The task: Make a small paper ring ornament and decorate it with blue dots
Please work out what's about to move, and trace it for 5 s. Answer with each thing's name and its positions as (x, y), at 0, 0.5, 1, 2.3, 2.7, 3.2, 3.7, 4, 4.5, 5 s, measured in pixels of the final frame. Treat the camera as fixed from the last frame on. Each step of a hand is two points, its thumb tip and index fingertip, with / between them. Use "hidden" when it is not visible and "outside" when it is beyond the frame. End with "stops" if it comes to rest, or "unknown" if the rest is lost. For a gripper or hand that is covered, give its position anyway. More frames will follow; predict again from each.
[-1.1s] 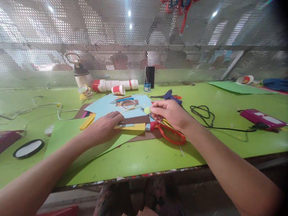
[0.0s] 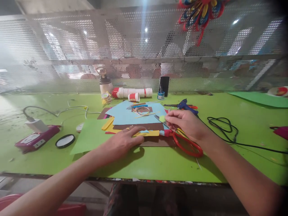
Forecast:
brown paper sheet: (140, 127) (140, 127) (140, 127) (152, 122) (152, 124) (148, 116) (117, 96) (121, 95) (135, 141) (137, 155)
small green paper hexagon: (162, 119) (163, 118) (163, 118) (167, 114) (166, 114) (167, 113) (166, 112) (168, 112) hidden hidden
left hand: (137, 147)/(139, 145) (143, 146)/(142, 143) (143, 142)/(141, 146) (147, 120)/(144, 125) (149, 124)/(145, 126) (143, 116)/(145, 118) (97, 70)/(96, 69) (113, 66)/(113, 67) (152, 100)/(150, 103) (149, 127)/(150, 130)
right hand: (163, 119)/(166, 122) (164, 120)/(167, 122) (165, 119)/(167, 121) (169, 115)/(171, 118) (168, 114)/(172, 117) (169, 113)/(172, 118) (167, 110)/(165, 111) (168, 109)/(166, 108) unknown

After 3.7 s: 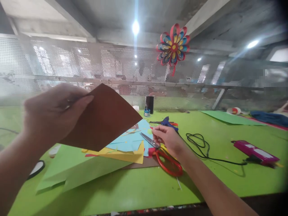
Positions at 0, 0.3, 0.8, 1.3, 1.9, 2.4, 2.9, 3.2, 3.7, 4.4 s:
brown paper sheet: (103, 118) (107, 117) (118, 164) (121, 181) (116, 202) (112, 207) stops
small green paper hexagon: (150, 131) (152, 130) hidden hidden (145, 153) (143, 156) (144, 163) stops
left hand: (86, 96)/(85, 94) (102, 92)/(102, 92) (136, 121)/(135, 124) (134, 147)/(135, 149) (136, 152)/(132, 155) (136, 153)/(133, 157) (133, 161)/(132, 165) (133, 165)/(139, 165) (135, 168)/(141, 168) (134, 169)/(142, 168)

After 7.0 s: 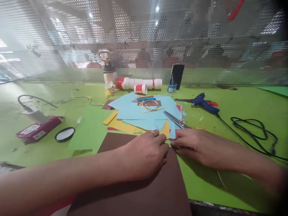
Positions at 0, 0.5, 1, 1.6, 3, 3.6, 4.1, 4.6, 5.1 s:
white translucent pen: (181, 113) (181, 113) (181, 113) (181, 113) hidden (210, 111) (217, 123) (211, 134) (208, 135)
left hand: (169, 159)/(162, 157) (165, 156)/(166, 152) (164, 154)/(167, 151) (165, 155)/(168, 155) (164, 154)/(168, 153) (165, 155)/(168, 151) (161, 156)/(165, 157) (159, 151)/(168, 148) (161, 151)/(167, 150)
right hand: (176, 148)/(176, 153) (177, 147)/(181, 154) (177, 148)/(179, 155) (179, 147)/(174, 151) (182, 112)/(179, 106) (206, 106)/(209, 105) (191, 124)/(195, 127) (186, 132)/(189, 139) (183, 134)/(187, 140)

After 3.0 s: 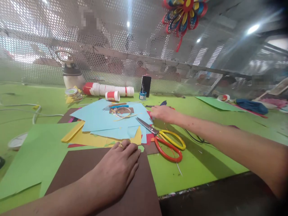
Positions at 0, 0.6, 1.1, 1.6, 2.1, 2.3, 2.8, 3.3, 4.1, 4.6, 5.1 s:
white translucent pen: hidden (168, 117) (172, 125) (170, 134) (168, 135) (168, 136) (168, 137) (168, 137) (170, 138) (171, 138) (172, 135)
right hand: (151, 117)/(149, 112) (166, 112)/(167, 112) (157, 128)/(160, 130) (155, 135)/(157, 140) (152, 137)/(155, 142) (152, 138)/(154, 142) (152, 139)/(154, 143) (152, 139)/(155, 144) (154, 139)/(157, 145) (155, 139)/(158, 145) (155, 136)/(158, 142)

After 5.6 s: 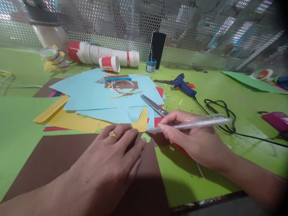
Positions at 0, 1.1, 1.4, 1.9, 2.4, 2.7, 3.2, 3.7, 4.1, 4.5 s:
white translucent pen: (189, 125) (185, 129) (186, 128) (189, 128) (190, 128) (191, 127) (197, 125) (188, 132) stops
left hand: (139, 152)/(145, 144) (136, 154)/(143, 146) (138, 153)/(144, 145) (138, 152)/(144, 144) (139, 151)/(145, 143) (138, 151)/(145, 144) (140, 154)/(145, 146) (135, 158)/(144, 146) stops
right hand: (160, 127)/(161, 133) (156, 129)/(157, 134) (159, 128)/(160, 134) (160, 128)/(162, 134) (161, 127)/(162, 135) (162, 126)/(164, 134) (164, 122)/(166, 133) (156, 130)/(159, 136) stops

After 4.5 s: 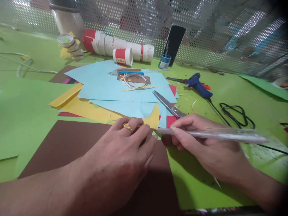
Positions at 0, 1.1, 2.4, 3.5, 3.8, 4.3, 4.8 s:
white translucent pen: (211, 134) (209, 136) (208, 131) (202, 126) (204, 126) (204, 127) (231, 135)
left hand: (147, 153)/(156, 140) (146, 153)/(155, 142) (144, 159)/(151, 142) (144, 156)/(152, 143) (144, 156)/(151, 143) (142, 157)/(150, 144) (145, 153)/(155, 143)
right hand: (170, 129)/(172, 134) (171, 131)/(172, 139) (170, 128)/(171, 136) (169, 126)/(171, 133) (169, 125)/(171, 132) (170, 125)/(171, 133) (183, 124)/(178, 128)

